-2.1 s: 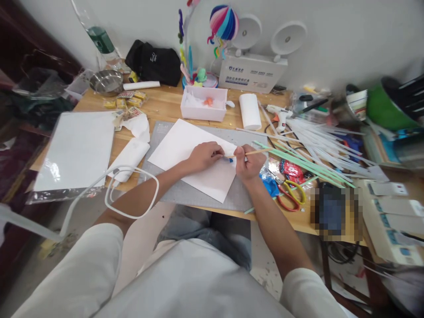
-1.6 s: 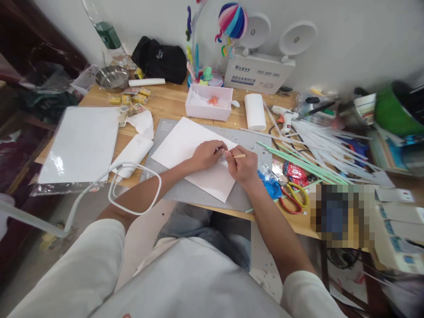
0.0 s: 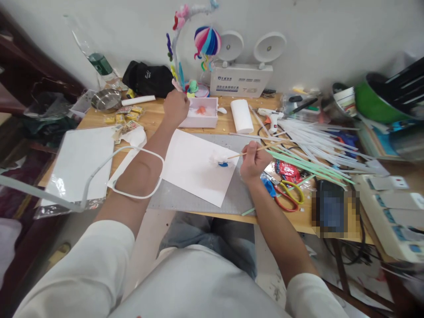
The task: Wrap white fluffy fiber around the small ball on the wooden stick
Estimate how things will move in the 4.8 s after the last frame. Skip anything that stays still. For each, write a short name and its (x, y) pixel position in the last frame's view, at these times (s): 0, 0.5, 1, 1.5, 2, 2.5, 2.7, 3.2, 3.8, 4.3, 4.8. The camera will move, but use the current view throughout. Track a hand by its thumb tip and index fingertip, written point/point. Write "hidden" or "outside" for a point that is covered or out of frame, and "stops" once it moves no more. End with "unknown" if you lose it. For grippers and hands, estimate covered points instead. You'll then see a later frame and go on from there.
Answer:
white fluffy fiber wad: (217, 160) (217, 160) (223, 160) (222, 160) (221, 159) (222, 159) (221, 159) (223, 159) stops
left hand: (188, 102)/(187, 103) (209, 131)/(207, 135) (224, 167)/(223, 169) (219, 167)/(220, 169) (220, 167)/(222, 169) (218, 163)/(220, 163) (220, 167)/(222, 168) (220, 160)/(219, 161) (224, 166)/(223, 165) (222, 164)/(222, 162) (221, 162)/(221, 160)
right hand: (252, 143)/(241, 155) (244, 145)/(236, 158) (244, 145)/(235, 156) (245, 145)/(237, 157) (243, 145)/(236, 156) (243, 145)/(236, 157) (242, 145)/(236, 156) (245, 145)/(237, 156) (252, 147)/(239, 157) (250, 147)/(239, 158) (239, 150)/(236, 161)

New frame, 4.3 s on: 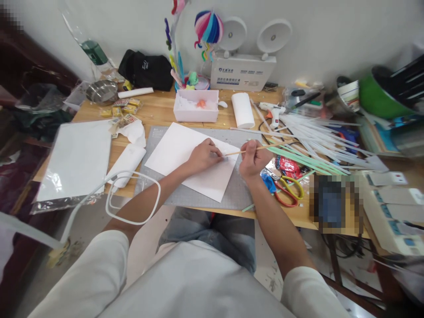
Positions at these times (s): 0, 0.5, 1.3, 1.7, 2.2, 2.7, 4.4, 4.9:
thin wooden stick: (247, 151) (246, 150) (243, 151) (242, 150) (235, 145) (246, 150) hidden hidden
white fluffy fiber wad: (225, 155) (225, 154) (223, 154) (221, 155) (219, 154) stops
left hand: (222, 159)/(222, 156) (221, 156)/(221, 154) (220, 155)/(221, 154) (219, 151)/(220, 154) (216, 154)/(221, 154) (213, 150)/(218, 149) (186, 100)/(189, 103) (192, 105)/(192, 106)
right hand: (251, 141)/(240, 153) (240, 144)/(236, 156) (237, 145)/(233, 156) (235, 145)/(232, 155) (224, 143)/(227, 155) (255, 141)/(241, 152) unknown

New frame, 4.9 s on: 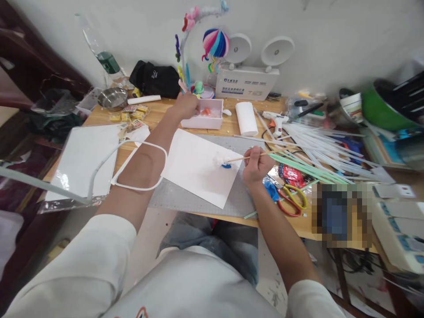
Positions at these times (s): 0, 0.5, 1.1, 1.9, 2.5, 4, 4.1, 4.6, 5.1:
thin wooden stick: hidden (249, 158) (260, 155) (253, 154) (248, 156) (245, 159) (249, 158) stops
left hand: (197, 112)/(197, 113) (202, 115)/(206, 113) (195, 95)/(198, 95) (221, 176)/(225, 177) (222, 164)/(225, 163) (218, 162)/(222, 160) (218, 162)/(223, 160) (189, 104)/(194, 104) (187, 105)/(190, 104)

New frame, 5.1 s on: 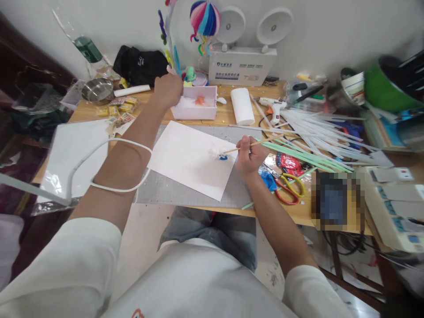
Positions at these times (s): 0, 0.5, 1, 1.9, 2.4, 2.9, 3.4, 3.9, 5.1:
left hand: (178, 95)/(180, 94) (180, 85)/(181, 83) (208, 142)/(206, 144) (219, 156)/(221, 157) (218, 154)/(219, 155) (218, 150)/(218, 153) (218, 165)/(221, 151) (218, 153)/(220, 151) (184, 104)/(184, 101)
right hand: (246, 138)/(237, 151) (248, 137)/(236, 150) (246, 139)/(235, 152) (236, 142)/(232, 153) (232, 147)/(230, 159) (226, 150)/(227, 159) (230, 142)/(229, 154) (234, 141)/(230, 156) (236, 139)/(230, 151)

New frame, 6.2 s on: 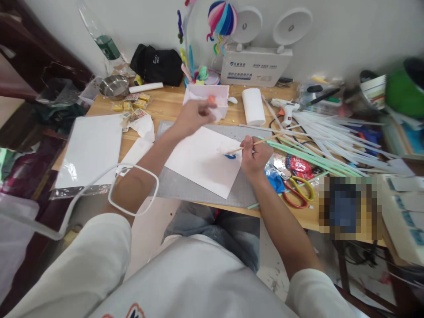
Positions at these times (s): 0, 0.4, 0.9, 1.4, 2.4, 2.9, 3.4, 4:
left hand: (213, 121)/(216, 112) (224, 159)/(225, 160) (223, 155)/(225, 156) (223, 155)/(224, 155) (223, 182)/(220, 167) (226, 198)/(228, 179) (226, 198)/(228, 179) (227, 195)/(228, 178)
right hand: (249, 137)/(241, 150) (249, 136)/(240, 149) (252, 138)/(242, 150) (240, 146)/(239, 156) (273, 135)/(254, 149) (239, 145)/(237, 155) (234, 148)/(235, 157) (258, 141)/(245, 153)

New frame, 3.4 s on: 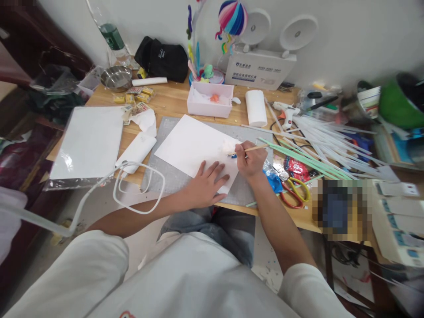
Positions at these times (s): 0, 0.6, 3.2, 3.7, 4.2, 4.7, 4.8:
thin wooden stick: (250, 149) (254, 149) (284, 143) (300, 132) (234, 106) (236, 85) (236, 88)
white paper sheet: (200, 154) (200, 154) (201, 167) (210, 160) (210, 158) (214, 138) (213, 134)
pale pink open box: (210, 100) (210, 100) (210, 100) (210, 100) (211, 100) (217, 77) (218, 79)
left hand: (225, 196)/(228, 177) (226, 192)/(228, 176) (182, 185)/(196, 181) (180, 166)/(192, 166) (182, 168)/(196, 166) (187, 145)/(201, 143) (187, 140)/(201, 139)
right hand: (237, 146)/(236, 155) (262, 141)/(246, 152) (291, 132)/(266, 143) (295, 121)/(267, 133) (226, 112)/(227, 111) (233, 93)/(238, 100) (234, 97)/(238, 103)

